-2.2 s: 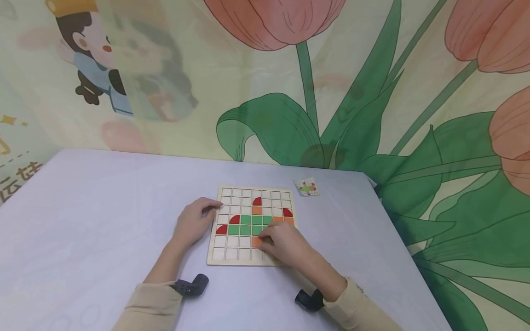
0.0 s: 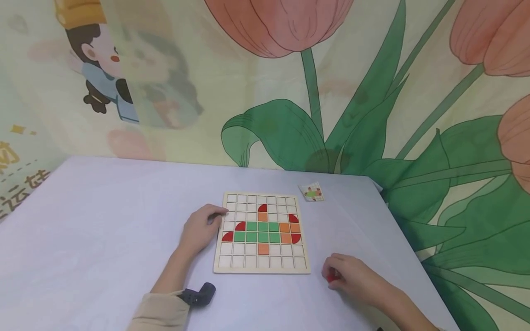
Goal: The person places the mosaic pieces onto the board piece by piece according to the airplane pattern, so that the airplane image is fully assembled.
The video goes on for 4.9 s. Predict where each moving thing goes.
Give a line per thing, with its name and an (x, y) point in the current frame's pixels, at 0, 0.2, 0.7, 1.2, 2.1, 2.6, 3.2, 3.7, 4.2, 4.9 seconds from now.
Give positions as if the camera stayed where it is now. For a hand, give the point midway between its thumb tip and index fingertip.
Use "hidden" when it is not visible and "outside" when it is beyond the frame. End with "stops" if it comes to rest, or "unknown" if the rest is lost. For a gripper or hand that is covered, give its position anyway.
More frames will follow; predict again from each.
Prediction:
red quarter-circle mosaic piece: (332, 276) (328, 269) (276, 259) (266, 261) (262, 261) (262, 260) (265, 254) (266, 256) (264, 258) (263, 262)
right hand: (325, 285) (319, 276) (276, 260) (267, 262) (262, 262) (258, 264) (257, 258) (260, 260) (260, 265) (261, 267)

